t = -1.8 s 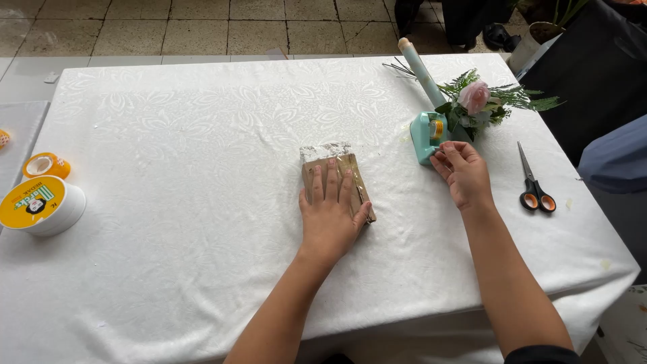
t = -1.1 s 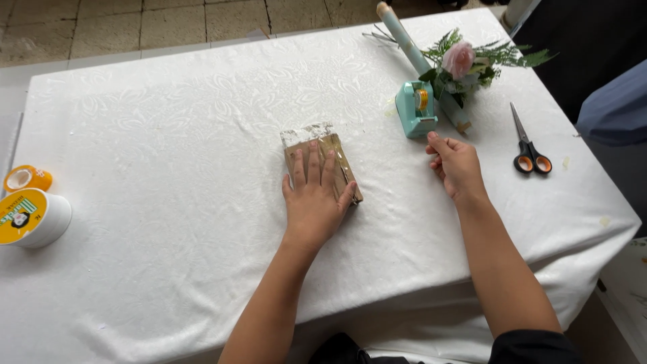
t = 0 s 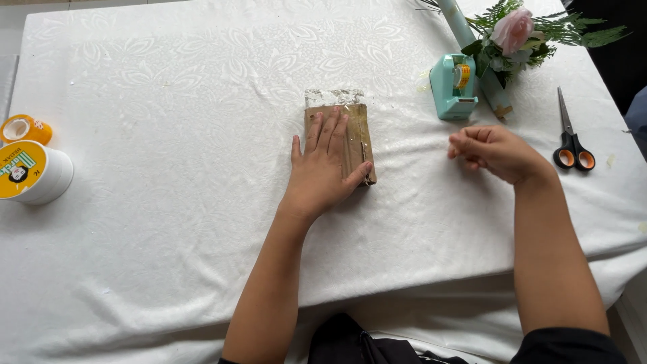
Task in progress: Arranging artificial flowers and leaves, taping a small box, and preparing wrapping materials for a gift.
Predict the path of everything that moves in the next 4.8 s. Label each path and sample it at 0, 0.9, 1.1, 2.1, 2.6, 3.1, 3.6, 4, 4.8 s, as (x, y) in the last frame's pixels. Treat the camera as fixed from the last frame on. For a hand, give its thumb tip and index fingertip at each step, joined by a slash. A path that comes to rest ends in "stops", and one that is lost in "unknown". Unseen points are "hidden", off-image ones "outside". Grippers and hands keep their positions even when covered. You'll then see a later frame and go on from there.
cardboard-wrapped foam block: (341, 139) (341, 139) (341, 139) (341, 139) (332, 136) (334, 133) (353, 143) (339, 122) (334, 128)
left hand: (369, 164)/(345, 116) (354, 135)/(350, 148) (355, 139)/(351, 151) (352, 140)/(348, 150) (352, 138)/(296, 120) (353, 139)/(329, 112) (370, 147)/(353, 118) (360, 123)/(300, 102) (357, 129)/(332, 98)
right hand: (455, 139)/(451, 155) (374, 139)/(381, 157) (377, 141)/(386, 154) (368, 141)/(375, 151) (360, 144)/(366, 150) (375, 137)/(384, 145) (384, 164)/(394, 151) (470, 71)/(472, 95) (469, 82)/(466, 89)

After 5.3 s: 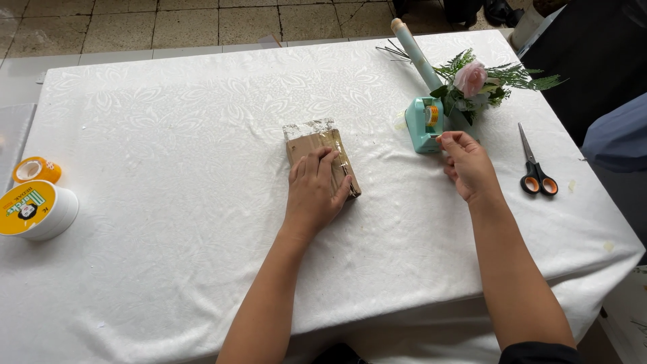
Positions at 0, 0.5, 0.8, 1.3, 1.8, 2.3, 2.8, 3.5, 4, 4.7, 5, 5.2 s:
cardboard-wrapped foam block: (320, 160) (320, 160) (320, 160) (320, 160) (320, 160) (320, 160) (320, 160) (311, 148) (314, 164) (311, 150) (317, 146) (325, 150)
left hand: (351, 178)/(337, 154) (350, 178)/(336, 155) (350, 178)/(336, 155) (350, 178)/(335, 151) (328, 174)/(330, 161) (321, 174)/(331, 151) (323, 173)/(329, 158) (340, 163)/(296, 147) (332, 174)/(299, 137) (332, 155)/(295, 132) (332, 153)/(302, 136) (341, 160)/(309, 131)
right hand: (444, 132)/(441, 138) (450, 139)/(445, 151) (439, 147)/(440, 159) (430, 156)/(437, 167) (354, 162)/(357, 175) (340, 157)/(347, 169) (350, 165)/(354, 174) (345, 153)/(345, 144) (347, 191)/(343, 137) (348, 169)/(371, 111) (414, 144)/(455, 103) (413, 138)/(450, 99)

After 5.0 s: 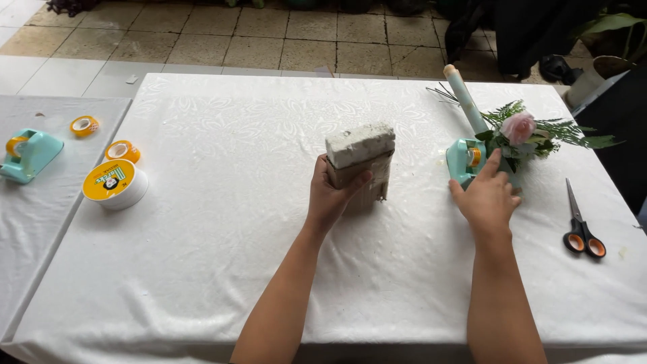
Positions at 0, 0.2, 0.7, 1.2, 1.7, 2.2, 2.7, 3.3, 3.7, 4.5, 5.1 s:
cardboard-wrapped foam block: (360, 170) (367, 174) (361, 185) (332, 199) (310, 185) (304, 186) stops
artificial flower bunch with wrapping paper roll: (501, 136) (501, 136) (501, 136) (520, 137) (520, 164) (540, 160) (557, 169) (550, 146) (550, 157) (485, 182) (384, 148)
mint green tape dispenser: (466, 162) (464, 158) (463, 148) stops
left hand: (375, 177)/(348, 158) (382, 185)/(356, 155) (380, 181)/(359, 174) (344, 179)/(307, 170) (307, 164)/(288, 146) (341, 177)/(341, 165) (410, 248)/(411, 229) (407, 244)/(406, 227) (408, 245)/(407, 228) (469, 146)/(450, 123) (364, 148)/(341, 135)
right hand: (453, 183)/(499, 150) (453, 178)/(495, 146) (525, 141)/(530, 134) (551, 123)/(561, 115) (545, 142)/(565, 116) (579, 151)/(579, 136) (617, 152)/(605, 152) (616, 146)/(614, 132) (594, 143)/(583, 139) (552, 239)/(549, 213) (479, 196)/(517, 163)

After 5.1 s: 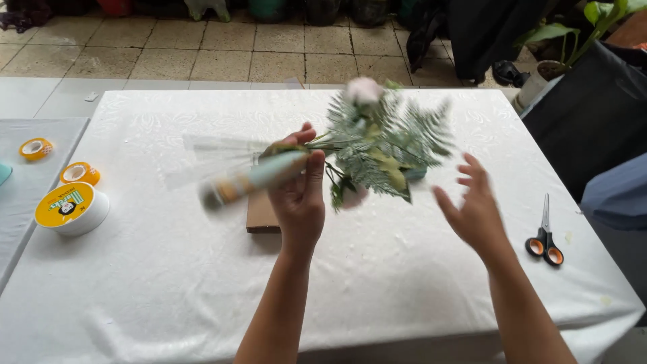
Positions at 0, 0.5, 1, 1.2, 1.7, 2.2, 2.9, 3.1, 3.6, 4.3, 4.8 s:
artificial flower bunch with wrapping paper roll: (339, 152) (372, 185) (367, 198) (366, 202) (364, 166) (348, 160) (342, 150) (342, 150) (340, 152) (389, 165) (465, 118)
mint green tape dispenser: (414, 174) (445, 144) (507, 162) stops
black and orange scissors: (545, 235) (545, 235) (545, 235) (541, 229) (541, 245) (406, 217) (384, 197) (381, 196) (385, 201) (428, 199) (450, 199)
left hand: (321, 152)/(298, 141) (372, 218)/(384, 211) (342, 231)/(378, 219) (357, 216)/(350, 201) (369, 183)/(354, 169) (355, 183)/(358, 168) (344, 173)/(341, 159) (350, 175)/(347, 161) (347, 172)/(342, 160) (397, 204)/(380, 189) (335, 216)/(336, 210)
right hand: (436, 192)/(467, 159) (437, 160)/(471, 138) (516, 193)/(540, 185) (527, 238)/(549, 240) (539, 260)/(551, 269) (445, 258)/(419, 236) (440, 230)/(410, 248) (436, 225)/(408, 246) (431, 224)/(404, 240) (454, 224)/(430, 200) (557, 165)/(572, 132)

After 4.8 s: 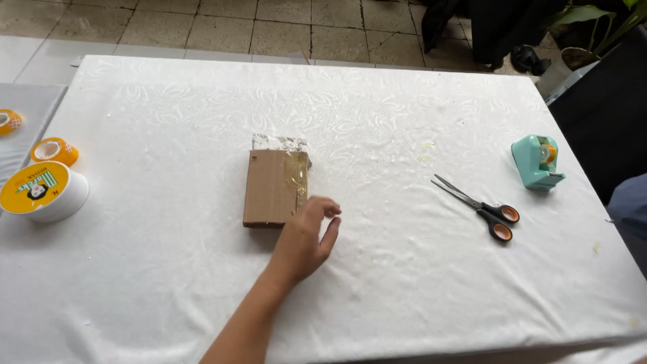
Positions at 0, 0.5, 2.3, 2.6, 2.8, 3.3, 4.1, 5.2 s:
artificial flower bunch with wrapping paper roll: (499, 115) (569, 72) (623, 259) (433, 169) (368, 193) (338, 169) (315, 173) (329, 178)
black and orange scissors: (482, 208) (482, 208) (482, 208) (482, 208) (482, 208) (478, 210) (422, 274) (504, 195)
left hand: (343, 224)/(345, 217) (363, 247)/(367, 235) (389, 219)/(384, 197) (396, 202)/(379, 176) (379, 190)/(377, 181) (355, 172)/(351, 160) (301, 161)/(318, 158) (344, 176)/(320, 167)
right hand: (595, 171)/(613, 135) (589, 143)/(603, 92) (639, 220)/(622, 220) (461, 233)/(433, 218) (445, 248)/(426, 246) (490, 229)/(490, 213) (468, 302)/(436, 295) (502, 212)/(509, 197)

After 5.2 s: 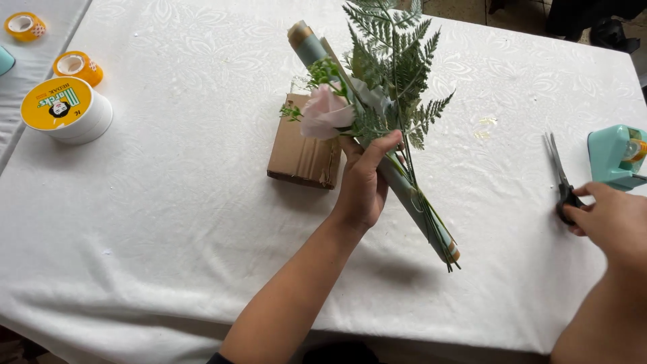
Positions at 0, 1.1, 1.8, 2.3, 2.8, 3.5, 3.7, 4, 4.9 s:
artificial flower bunch with wrapping paper roll: (376, 136) (382, 133) (407, 141) (406, 145) (412, 141) (456, 144) (448, 137) (450, 120) (440, 96)
black and orange scissors: (564, 188) (571, 191) (571, 191) (571, 191) (571, 191) (571, 191) (571, 191) (571, 198) (494, 221)
left hand: (396, 137)/(367, 121) (411, 157)/(373, 141) (427, 156)/(391, 129) (426, 160)/(392, 126) (423, 160)/(402, 132) (463, 209)/(461, 189) (453, 182)/(441, 170) (430, 154)/(429, 156) (430, 164)/(428, 133)
right hand: (558, 207)/(570, 192) (427, 212)/(428, 211) outside outside/(644, 186) (489, 209)/(485, 187) (510, 223)/(493, 203) (572, 209)/(586, 219) (565, 209)/(579, 208) (534, 265)/(468, 249)

